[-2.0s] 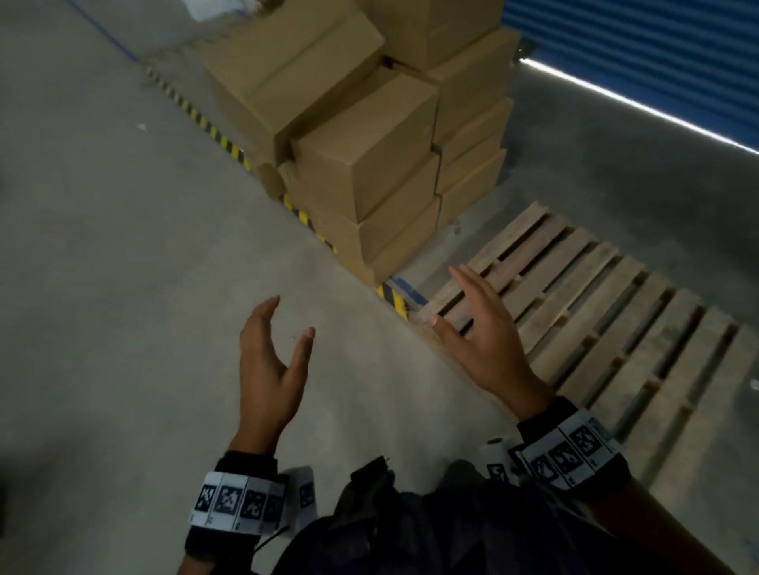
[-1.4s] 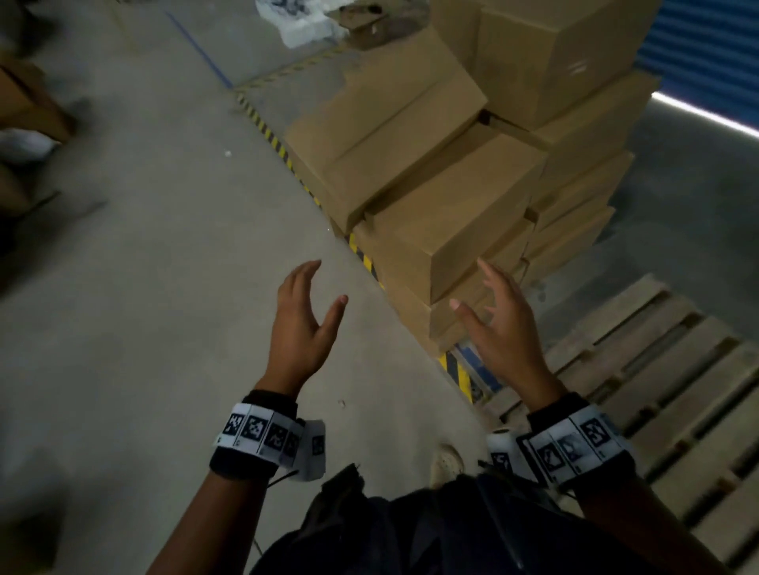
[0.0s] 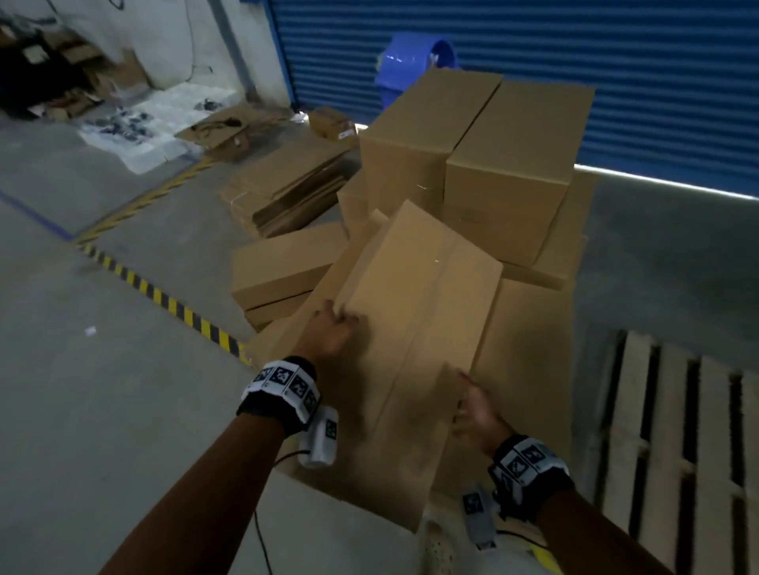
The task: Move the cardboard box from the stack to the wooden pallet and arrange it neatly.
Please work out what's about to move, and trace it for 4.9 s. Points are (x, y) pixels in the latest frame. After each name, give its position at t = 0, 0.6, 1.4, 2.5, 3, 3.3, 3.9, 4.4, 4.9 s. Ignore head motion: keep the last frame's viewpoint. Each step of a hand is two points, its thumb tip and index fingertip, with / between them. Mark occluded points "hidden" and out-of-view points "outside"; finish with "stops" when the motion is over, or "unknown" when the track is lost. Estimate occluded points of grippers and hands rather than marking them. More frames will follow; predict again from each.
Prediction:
long taped cardboard box: (401, 350) (379, 341) (516, 399) hidden hidden hidden hidden hidden outside
left hand: (354, 313)/(332, 305) (329, 320)/(322, 321) (368, 360)/(384, 303) unknown
right hand: (451, 369)/(445, 388) (407, 364)/(416, 366) (553, 516)/(660, 515) unknown

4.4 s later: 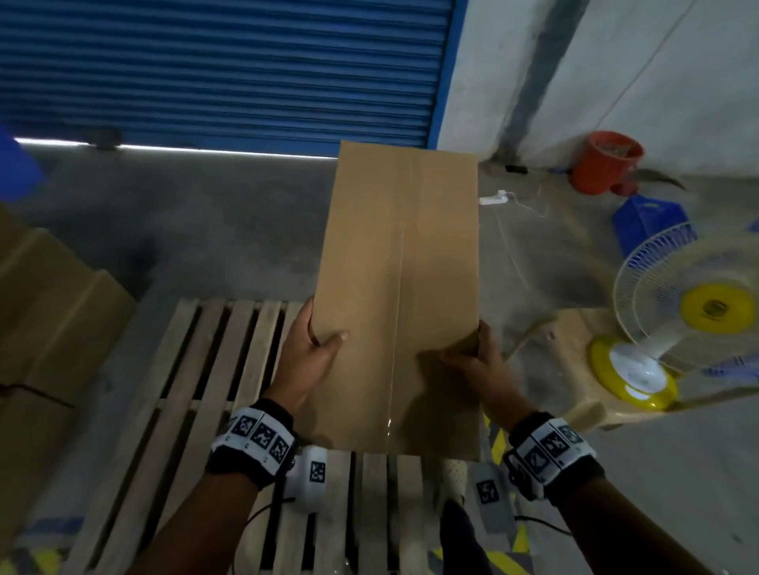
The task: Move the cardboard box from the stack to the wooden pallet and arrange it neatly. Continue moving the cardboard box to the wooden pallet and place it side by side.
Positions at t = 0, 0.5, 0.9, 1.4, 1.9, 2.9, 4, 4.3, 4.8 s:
long taped cardboard box: (397, 296) (397, 301) (374, 336) (363, 349) (369, 346) (369, 341) stops
left hand: (346, 332)/(332, 295) (385, 293)/(372, 282) (360, 337)/(356, 324) (360, 349)/(352, 336) (363, 344)/(356, 331) (356, 351)/(350, 341) (264, 347)/(242, 289) outside/(136, 544) outside
right hand: (443, 358)/(462, 322) (440, 298)/(451, 286) (410, 347)/(419, 325) (403, 360)/(412, 340) (405, 357)/(414, 336) (402, 356)/(411, 334) (377, 351)/(408, 292) outside/(405, 495) outside

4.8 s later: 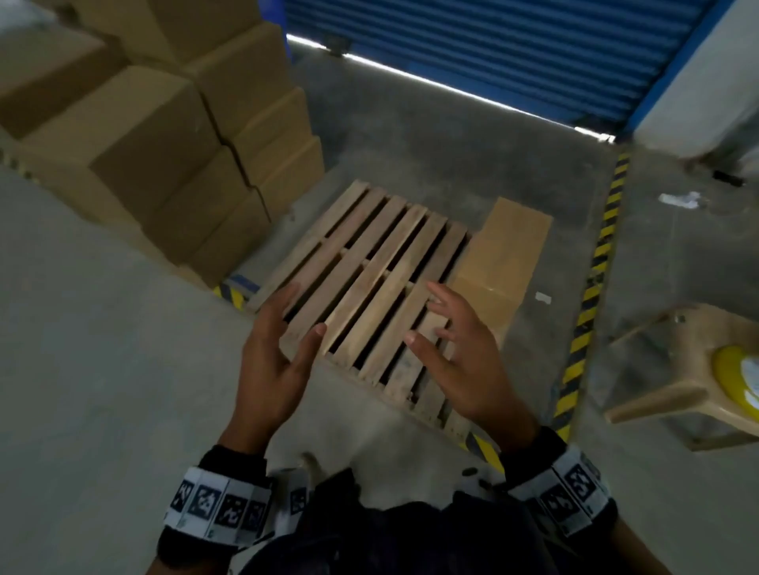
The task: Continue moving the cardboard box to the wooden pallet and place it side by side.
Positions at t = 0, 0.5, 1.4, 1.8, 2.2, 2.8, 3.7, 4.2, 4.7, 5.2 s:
long taped cardboard box: (125, 140) (125, 140) (125, 140) (125, 140) (141, 146) (145, 148) (117, 147) (120, 135) (140, 83) (247, 93)
left hand: (318, 325)/(299, 287) outside outside (1, 75)/(3, 75) (41, 102)/(50, 110) (68, 103)/(71, 103) (35, 83)/(42, 96) (8, 64)/(29, 80) outside/(6, 25) (107, 58)/(128, 44)
right hand: (407, 330)/(427, 278) (55, 285)/(92, 230) (40, 78)/(71, 65) (77, 78)/(98, 74) (90, 122)/(117, 126) (103, 121)/(116, 118) (88, 126)/(113, 125) (65, 100)/(98, 101) (25, 80)/(30, 54) (111, 107)/(167, 92)

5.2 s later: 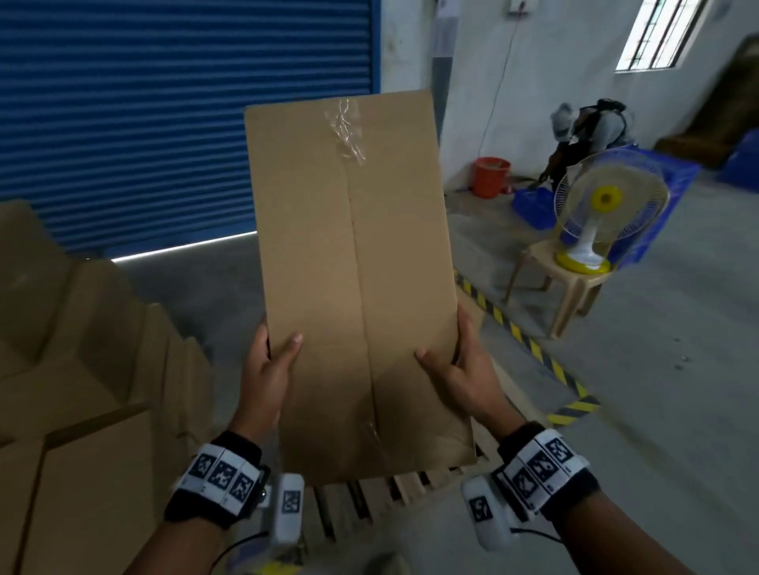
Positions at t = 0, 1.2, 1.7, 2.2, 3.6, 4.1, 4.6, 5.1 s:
long taped cardboard box: (359, 288) (406, 252) (382, 294) (384, 323) (383, 313) (383, 313) (384, 313) (388, 317)
left hand: (296, 334)/(286, 312) (405, 243)/(394, 234) (371, 282)/(362, 278) (369, 319)/(362, 315) (432, 334)/(425, 317) (432, 333)/(425, 317) stops
right hand: (421, 347)/(454, 295) (455, 245)/(455, 231) (408, 281)/(413, 276) (408, 312)/(413, 307) (448, 332)/(435, 317) (444, 329)/(433, 315) (442, 329)/(434, 315) (445, 322)/(436, 309)

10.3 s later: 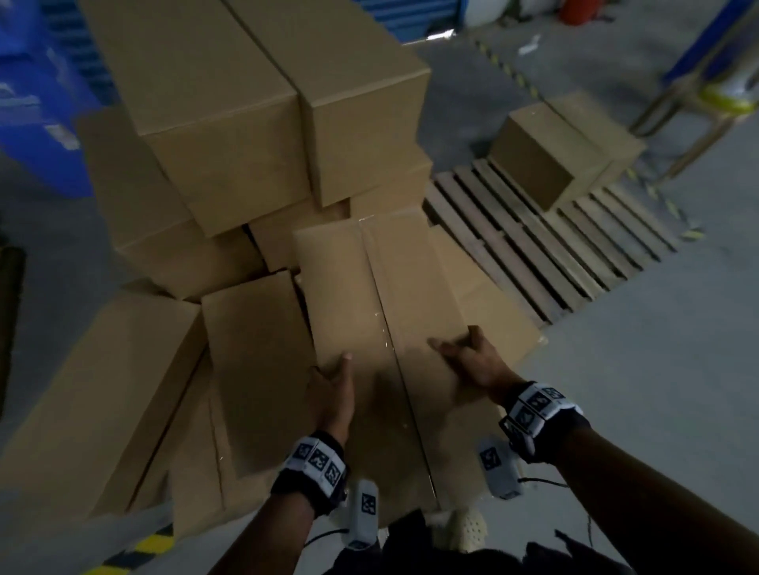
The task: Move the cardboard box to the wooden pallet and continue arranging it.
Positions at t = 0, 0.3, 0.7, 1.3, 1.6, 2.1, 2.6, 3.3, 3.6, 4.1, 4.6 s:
cardboard box with shiny tape: (394, 356) (534, 345) outside outside outside outside (654, 77) (533, 142) (518, 155) (517, 157) (520, 152)
left hand: (348, 350)/(318, 368) (494, 329)/(453, 327) (738, 282)/(686, 275) outside/(751, 170) outside/(752, 121) outside/(721, 68) (665, 60)/(620, 79) (527, 138)/(512, 140) (513, 156)/(502, 157) (517, 159)/(500, 166) (548, 174)/(516, 176)
right hand: (430, 338)/(452, 336) (599, 355)/(617, 340) outside outside outside outside (687, 75)/(683, 62) (556, 132)/(554, 125) (544, 147)/(540, 138) (548, 161)/(541, 147) (571, 185)/(558, 163)

